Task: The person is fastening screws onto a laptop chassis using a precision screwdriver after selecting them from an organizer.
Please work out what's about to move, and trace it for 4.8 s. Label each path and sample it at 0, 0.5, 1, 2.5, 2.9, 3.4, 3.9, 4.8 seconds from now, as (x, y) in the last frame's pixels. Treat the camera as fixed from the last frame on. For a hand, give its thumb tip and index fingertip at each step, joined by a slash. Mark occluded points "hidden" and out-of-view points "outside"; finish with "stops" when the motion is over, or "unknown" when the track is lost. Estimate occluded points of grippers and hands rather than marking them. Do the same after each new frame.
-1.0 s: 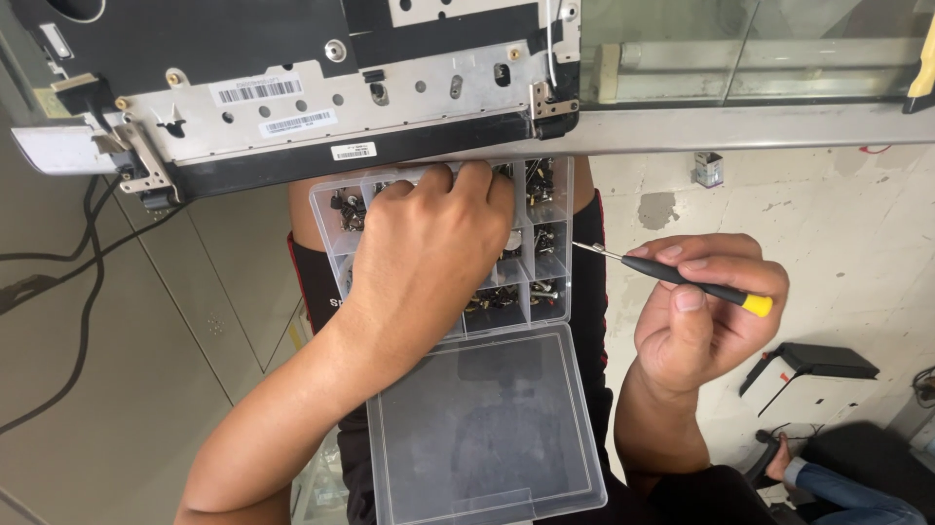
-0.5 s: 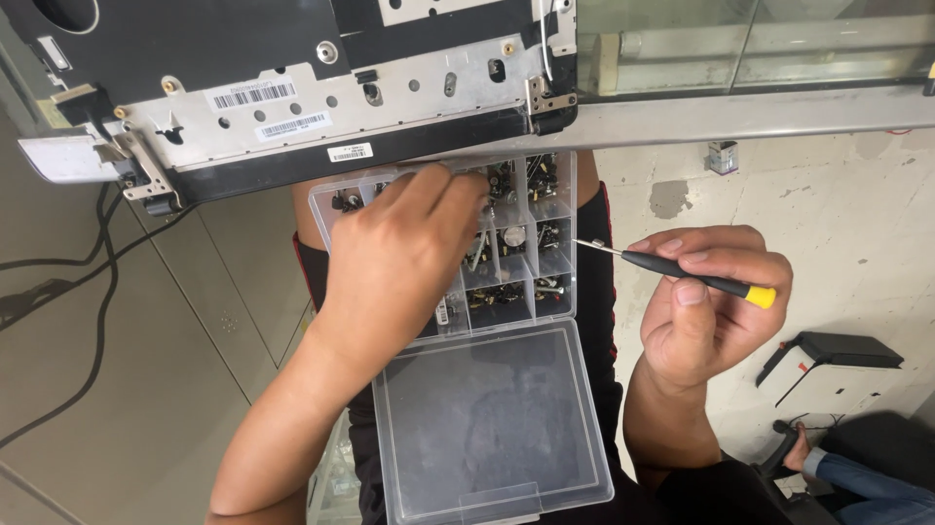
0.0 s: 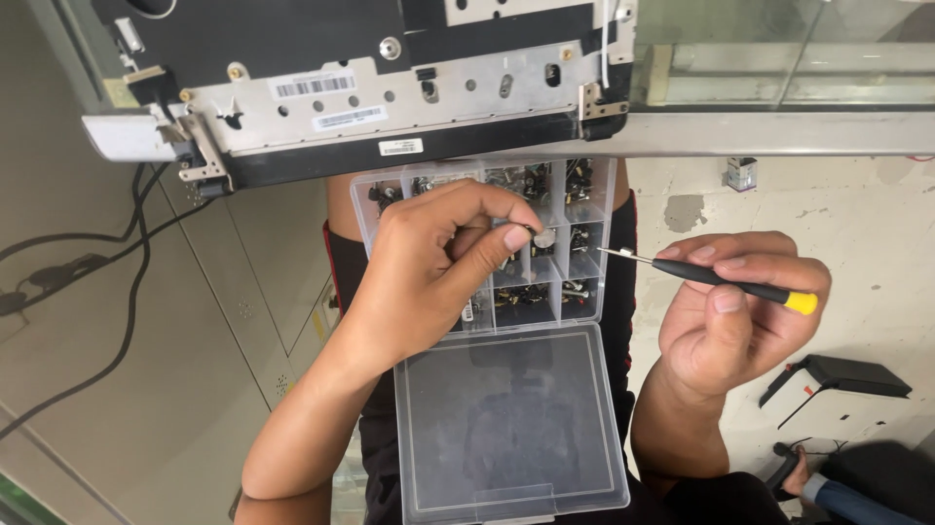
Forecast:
black precision screwdriver with yellow cap: (713, 276) (710, 270) (725, 272) (723, 287) (720, 286) (717, 279) (717, 288) (694, 255)
left hand: (524, 230)/(533, 227) (489, 193)/(505, 204) (456, 219)/(503, 239) (515, 262)/(523, 250) (537, 208)/(544, 208) (459, 206)/(497, 233) (462, 206)/(508, 248) (501, 204)/(501, 197)
right hand: (729, 285)/(736, 269) (728, 279)/(734, 263) (743, 284)/(745, 266) (752, 286)/(743, 272) (750, 286)/(742, 273) (744, 282)/(737, 268) (744, 292)/(734, 275) (679, 250)/(655, 240)

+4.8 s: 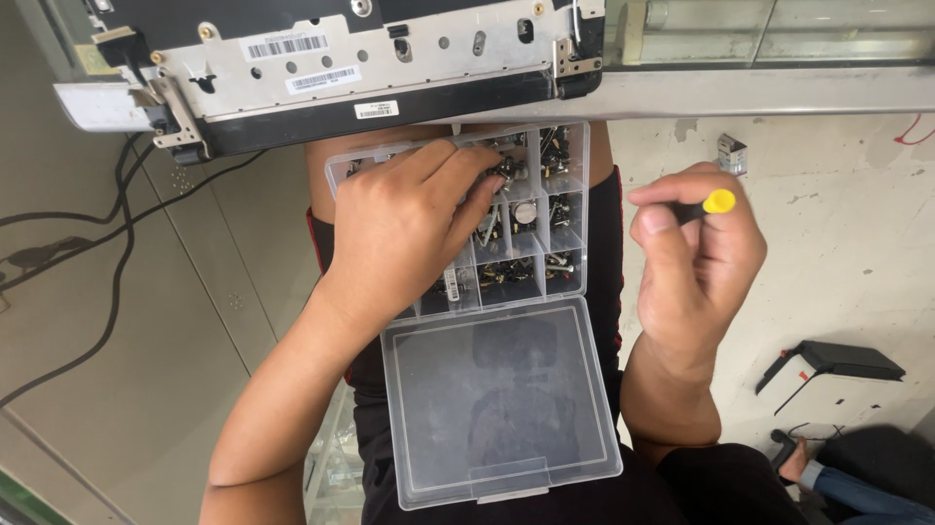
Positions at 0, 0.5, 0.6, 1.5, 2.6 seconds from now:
black precision screwdriver with yellow cap: (684, 211) (626, 251) (598, 256) (566, 252) (626, 237)
left hand: (490, 169)/(490, 162) (478, 185)/(473, 167) (468, 198)/(463, 180) (448, 214)/(444, 196) (526, 271)/(526, 240)
right hand: (668, 206)/(645, 200) (631, 256)/(635, 239) (598, 255)/(605, 243) (557, 247)/(562, 238) (651, 227)/(637, 225)

